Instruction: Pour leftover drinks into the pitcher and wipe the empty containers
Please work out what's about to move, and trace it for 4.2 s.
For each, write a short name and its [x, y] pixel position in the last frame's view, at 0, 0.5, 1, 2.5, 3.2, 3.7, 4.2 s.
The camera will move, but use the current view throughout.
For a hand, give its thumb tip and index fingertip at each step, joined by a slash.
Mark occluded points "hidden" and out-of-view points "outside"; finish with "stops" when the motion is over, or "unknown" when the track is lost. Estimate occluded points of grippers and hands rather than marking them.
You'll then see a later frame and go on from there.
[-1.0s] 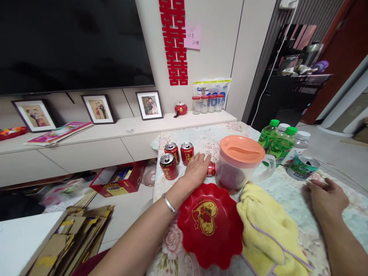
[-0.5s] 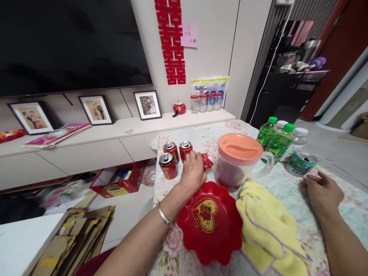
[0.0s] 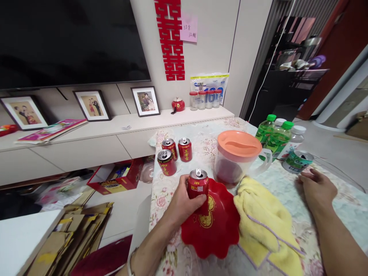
red drink can: [198, 190] [190, 179] [193, 193] [195, 187] [197, 185] [194, 188] [194, 189]
red scalloped plate: [210, 219] [195, 211] [192, 207] stops
clear pitcher with orange lid: [235, 158] [235, 158] [235, 158] [236, 159] [248, 164] [257, 152] [254, 163]
left hand: [206, 194]/[195, 180] [198, 185]/[186, 172] [199, 201]/[189, 180] [200, 191]/[186, 172] [202, 191]/[189, 172] [199, 193]/[187, 176] [198, 193]/[187, 175]
right hand: [300, 170]/[306, 170] [299, 170]/[305, 169] [295, 169]/[297, 169] [265, 155]/[266, 168] [280, 155]/[290, 172] [301, 136]/[314, 155] [287, 147]/[304, 163]

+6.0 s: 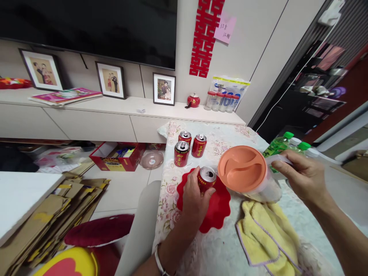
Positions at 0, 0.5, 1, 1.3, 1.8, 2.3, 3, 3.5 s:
right hand: [269, 160]/[280, 171] [267, 159]/[278, 169] [264, 159]/[277, 168] [263, 158]/[276, 168] [261, 158]/[276, 167] [258, 157]/[269, 163] [257, 157]/[269, 164] unknown

